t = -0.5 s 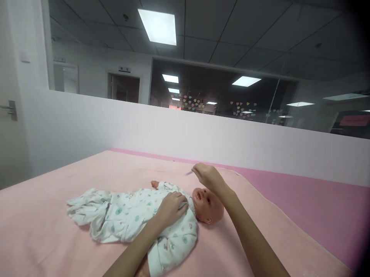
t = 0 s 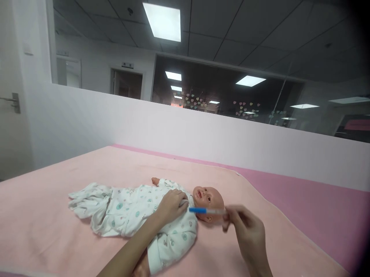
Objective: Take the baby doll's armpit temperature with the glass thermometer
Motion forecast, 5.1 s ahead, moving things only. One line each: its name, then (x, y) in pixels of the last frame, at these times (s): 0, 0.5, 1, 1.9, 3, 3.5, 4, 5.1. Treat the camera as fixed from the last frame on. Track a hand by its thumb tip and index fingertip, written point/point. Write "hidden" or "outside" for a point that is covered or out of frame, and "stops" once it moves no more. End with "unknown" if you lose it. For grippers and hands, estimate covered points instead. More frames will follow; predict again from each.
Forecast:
glass thermometer with blue tip: (208, 211) (213, 239) stops
left hand: (187, 202)/(187, 203) (185, 198)/(187, 200) (183, 198)/(186, 199) (182, 195)/(186, 194) (184, 198)/(185, 196) (172, 203)/(175, 195) (172, 201)/(171, 194) (173, 202)/(177, 182)
right hand: (226, 208)/(223, 213) (226, 249)/(224, 257) (192, 198)/(190, 202) (187, 197)/(183, 190) (186, 197)/(182, 192) (180, 202)/(177, 198) (175, 206)/(171, 205) (176, 202)/(173, 199)

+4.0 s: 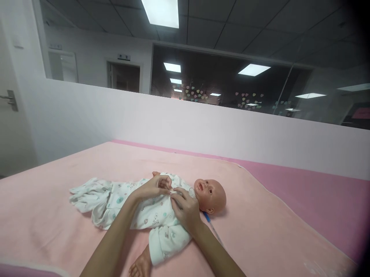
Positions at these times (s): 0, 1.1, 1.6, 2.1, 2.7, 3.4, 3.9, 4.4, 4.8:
glass thermometer with blue tip: (213, 229) (213, 229) (213, 229) (213, 229) (213, 229) (213, 229) (216, 234) (212, 216) hidden
left hand: (172, 194)/(171, 187) (173, 195)/(177, 175) (160, 195)/(169, 184) (156, 195)/(165, 179) (156, 191)/(162, 172) (159, 182)/(162, 168) (184, 193)/(185, 192) (177, 176)/(177, 180) (180, 177)/(182, 179)
right hand: (175, 198)/(171, 198) (176, 195)/(173, 192) (178, 196)/(173, 194) (154, 201)/(153, 191) (157, 196)/(156, 196) (165, 196)/(164, 191) (219, 240)/(220, 242) (220, 225)/(219, 225) (191, 183)/(188, 189)

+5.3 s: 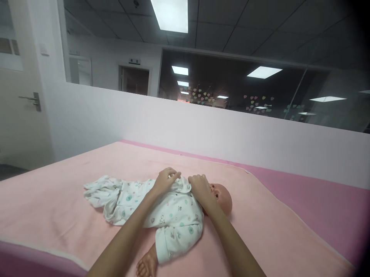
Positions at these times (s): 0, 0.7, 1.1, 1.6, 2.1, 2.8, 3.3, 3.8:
left hand: (180, 172)/(180, 178) (172, 178)/(167, 184) (169, 180)/(166, 181) (168, 180)/(166, 182) (168, 180)/(166, 183) (168, 179)/(166, 176) (183, 184)/(181, 194) (181, 180)/(171, 188)
right hand: (188, 183)/(190, 181) (212, 178)/(206, 175) (221, 179)/(213, 181) (220, 180)/(214, 181) (220, 180)/(216, 177) (218, 181)/(213, 183) (214, 179)/(213, 178) (185, 183)/(184, 184)

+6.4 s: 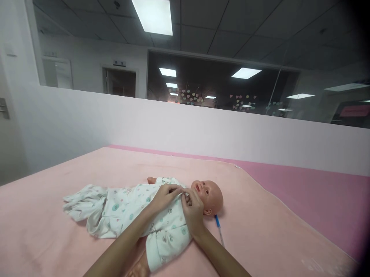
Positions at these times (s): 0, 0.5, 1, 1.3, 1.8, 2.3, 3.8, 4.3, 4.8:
left hand: (182, 188)/(186, 194) (182, 194)/(188, 189) (179, 186)/(184, 184) (181, 191)/(187, 194) (182, 194)/(187, 196) (182, 190)/(183, 192) stops

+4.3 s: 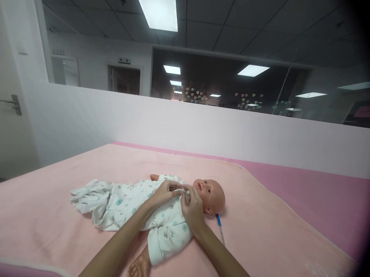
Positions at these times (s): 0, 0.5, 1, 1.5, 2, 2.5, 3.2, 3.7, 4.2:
left hand: (183, 193)/(187, 188) (182, 191)/(187, 189) (183, 190)/(186, 193) (182, 191)/(186, 189) (179, 191)/(183, 191) (183, 193)/(186, 195) (183, 194)/(185, 194) (181, 195)/(185, 186) (170, 186)/(174, 183)
right hand: (185, 194)/(182, 188) (187, 193)/(183, 186) (186, 195)/(182, 187) (185, 195)/(183, 186) (185, 195)/(183, 186) (187, 193)/(183, 190) (188, 191)/(185, 191) (188, 191)/(184, 191) (174, 194)/(169, 189)

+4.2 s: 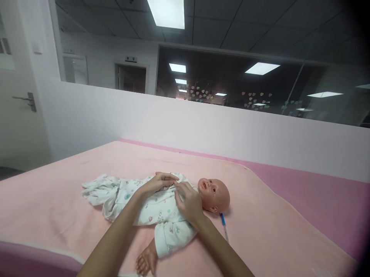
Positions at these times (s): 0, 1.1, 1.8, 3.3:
left hand: (176, 183)/(179, 180) (175, 194)/(180, 179) (173, 195)/(181, 175) unknown
right hand: (179, 191)/(175, 186) (178, 190)/(174, 190) (179, 191)/(175, 191) (176, 195)/(172, 194)

